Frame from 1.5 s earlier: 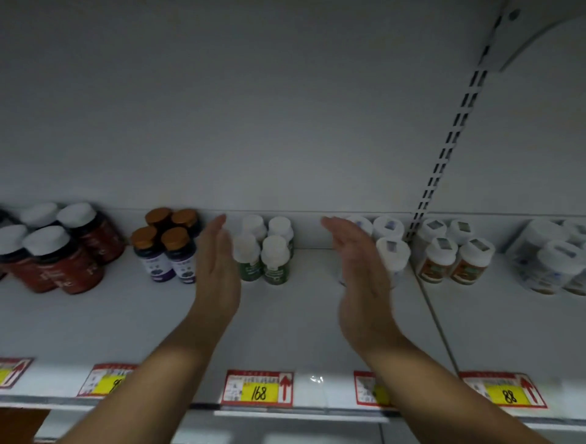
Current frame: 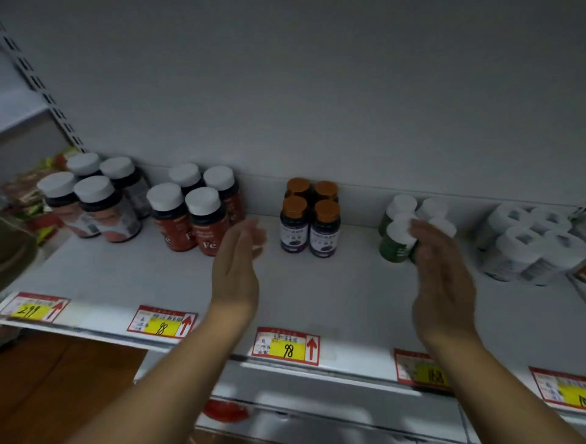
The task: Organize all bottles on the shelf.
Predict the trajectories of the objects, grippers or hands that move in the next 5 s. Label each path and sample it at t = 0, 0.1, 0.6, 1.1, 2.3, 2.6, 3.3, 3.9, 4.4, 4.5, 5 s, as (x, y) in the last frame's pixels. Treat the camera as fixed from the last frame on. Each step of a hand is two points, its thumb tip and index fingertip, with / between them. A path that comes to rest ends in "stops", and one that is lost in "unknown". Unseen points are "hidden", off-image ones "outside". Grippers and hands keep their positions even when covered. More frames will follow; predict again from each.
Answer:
left hand: (248, 230)/(263, 223) (251, 221)/(258, 207) (304, 219)/(287, 200) (401, 250)/(373, 202) outside/(576, 233) outside (509, 241)/(491, 224) (513, 242)/(498, 228) outside/(567, 219) outside outside
right hand: (429, 247)/(412, 228) (359, 239)/(356, 223) (309, 215)/(335, 201) (521, 265)/(524, 229) outside outside outside (576, 245)/(547, 235) outside outside outside

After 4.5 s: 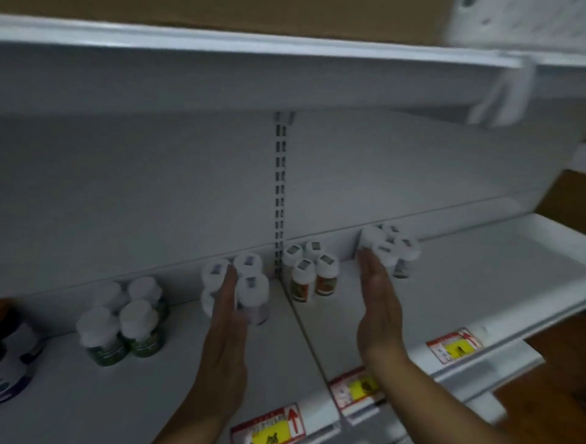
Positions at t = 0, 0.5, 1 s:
left hand: (247, 303)/(241, 267) (393, 269)/(374, 253) (369, 246)/(363, 247)
right hand: (381, 272)/(366, 251) (483, 267)/(470, 255) (410, 238)/(399, 235)

